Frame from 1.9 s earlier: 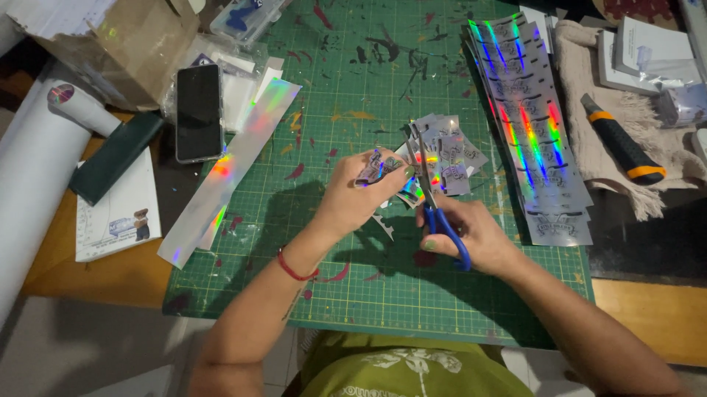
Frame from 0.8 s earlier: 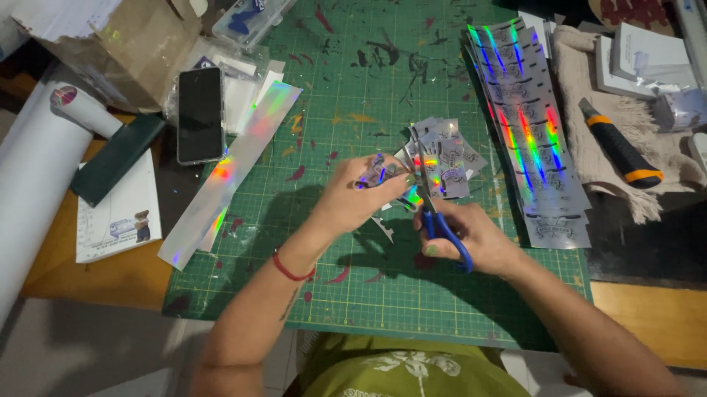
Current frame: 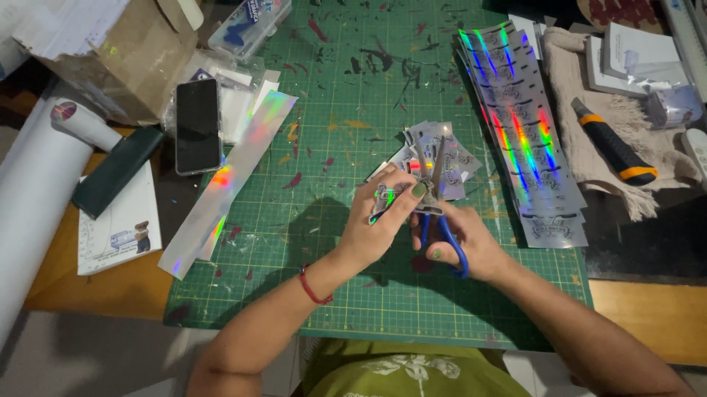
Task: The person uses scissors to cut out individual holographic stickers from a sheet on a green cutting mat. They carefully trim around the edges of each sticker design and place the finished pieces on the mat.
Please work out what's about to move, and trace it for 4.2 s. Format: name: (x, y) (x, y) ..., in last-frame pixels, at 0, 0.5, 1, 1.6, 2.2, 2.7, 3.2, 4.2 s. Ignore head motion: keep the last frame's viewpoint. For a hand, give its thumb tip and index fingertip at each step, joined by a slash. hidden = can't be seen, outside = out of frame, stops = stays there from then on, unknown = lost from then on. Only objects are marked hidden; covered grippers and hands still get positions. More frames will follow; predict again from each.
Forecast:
blue-handled scissors: (432, 210) (432, 209) (431, 208) (427, 209) (426, 212) (440, 197) (453, 192) (482, 168)
holographic sticker with black lettering: (393, 200) (392, 199) (387, 189) (375, 182) (365, 177) (375, 178) (392, 183) (422, 180)
left hand: (413, 184)/(418, 198) (419, 183)/(418, 193) (411, 180)/(410, 186) (401, 180)/(402, 187) (392, 184)/(392, 190) (397, 173)/(394, 181) (408, 177)/(402, 195) (405, 194)/(386, 211)
right hand: (417, 255)/(414, 233) (418, 252)/(414, 228) (416, 249)/(419, 228) (421, 249)/(421, 236) (418, 252)/(423, 242) (423, 231)/(421, 217) (432, 221)/(426, 211) (453, 193)/(457, 194)

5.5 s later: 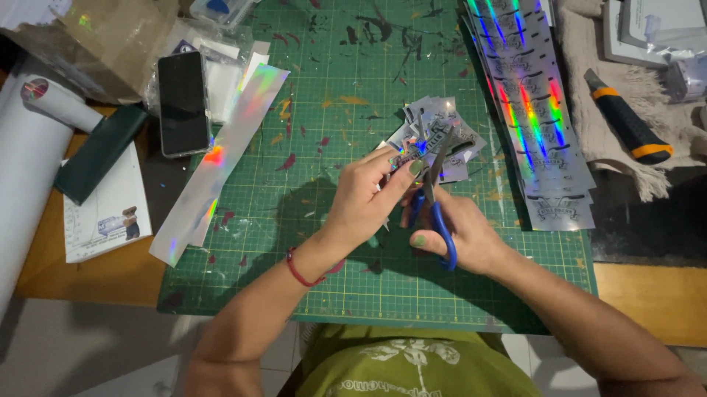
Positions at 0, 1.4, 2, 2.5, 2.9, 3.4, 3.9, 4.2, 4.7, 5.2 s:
holographic sticker with black lettering: (421, 149) (420, 143) (406, 150) (405, 150) (410, 147) (410, 159) (409, 161) (408, 163) (407, 164) (414, 159)
left hand: (413, 163)/(399, 190) (414, 162)/(402, 187) (400, 166)/(379, 194) (393, 160)/(379, 189) (392, 163)/(382, 184) (395, 166)/(382, 183) (393, 165)/(385, 179) (397, 167)/(389, 178) (401, 169)/(391, 181) (418, 175)/(406, 202)
right hand: (401, 239)/(411, 215) (406, 237)/(409, 211) (412, 246)/(415, 224) (410, 247)/(413, 230) (411, 243)/(415, 225) (405, 247)/(408, 224) (409, 247)/(411, 227) (408, 250)/(417, 235) (407, 251)/(413, 236) (415, 249)/(410, 217)

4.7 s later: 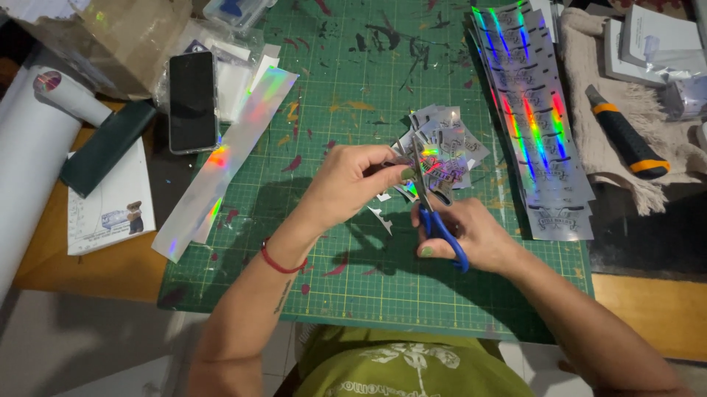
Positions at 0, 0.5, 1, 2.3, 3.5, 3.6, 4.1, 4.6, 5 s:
blue-handled scissors: (425, 204) (437, 198) (439, 198) (433, 200) (440, 200) stops
left hand: (409, 173)/(399, 184) (426, 179)/(413, 204) (430, 182)/(426, 210) (413, 162)/(411, 173) (414, 173)/(389, 201) (420, 176)/(395, 204) stops
right hand: (412, 253)/(418, 239) (421, 251)/(415, 220) (424, 253)/(416, 220) (421, 250)/(419, 226) (426, 247)/(424, 242) (423, 248)/(428, 241) (426, 250)/(432, 242) (427, 247)/(426, 234) (424, 245)/(429, 235)

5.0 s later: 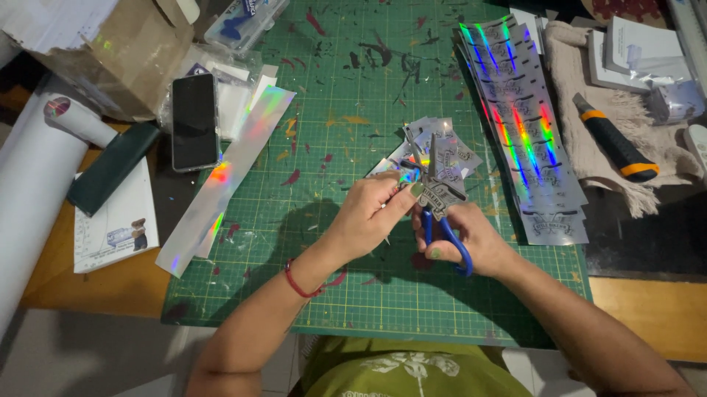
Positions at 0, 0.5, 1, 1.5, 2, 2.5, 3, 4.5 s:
left hand: (416, 187)/(387, 217) (417, 189)/(395, 202) (411, 187)/(409, 178) (405, 184)/(409, 192) (406, 187)/(404, 203) (404, 184)/(398, 204) (400, 182)/(389, 202) (405, 186)/(406, 194)

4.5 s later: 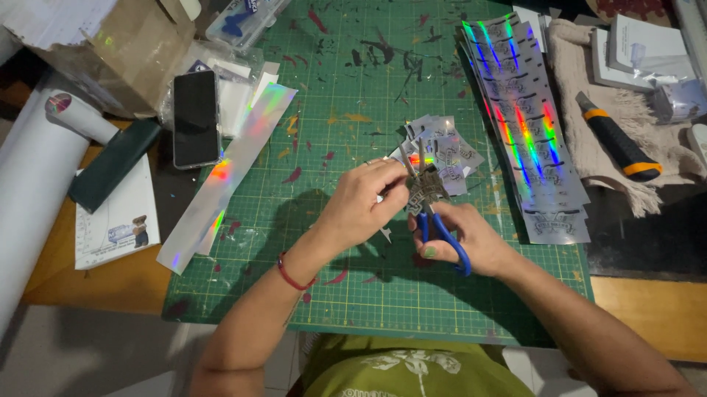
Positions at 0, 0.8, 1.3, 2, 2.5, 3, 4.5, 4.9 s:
left hand: (407, 184)/(408, 192) (408, 182)/(410, 193) (402, 178)/(412, 178) (404, 181)/(405, 184) (406, 179)/(410, 184) (405, 179)/(411, 186) (400, 170)/(406, 175) (405, 173)/(401, 180)

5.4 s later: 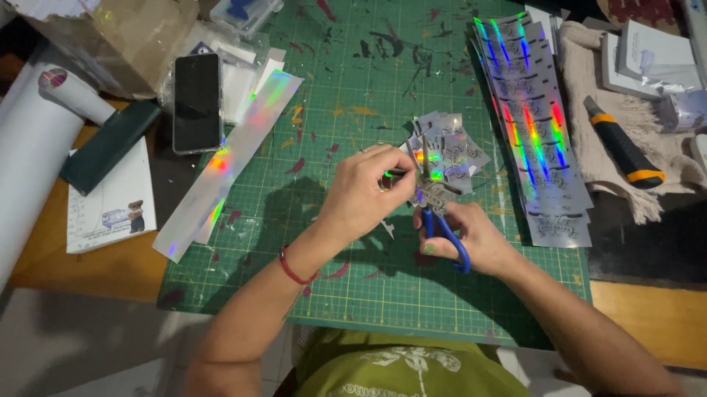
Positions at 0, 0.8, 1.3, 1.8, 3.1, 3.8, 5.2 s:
blue-handled scissors: (431, 206) (431, 207) (440, 200) (436, 205) (432, 209) (470, 173) (487, 168)
holographic sticker with black lettering: (402, 181) (399, 178) (416, 176) (401, 173) (396, 168) (376, 147) (335, 127)
left hand: (416, 171)/(413, 178) (414, 170)/(412, 177) (425, 182)/(427, 170) (415, 171)/(408, 183) (405, 174)/(396, 183) (374, 147)/(369, 160) (324, 124)/(318, 106)
right hand: (416, 248)/(420, 236) (418, 250)/(421, 235) (423, 242)/(427, 234) (417, 249)/(425, 241) (419, 254)/(426, 237) (452, 195)/(439, 194) (468, 192)/(457, 183)

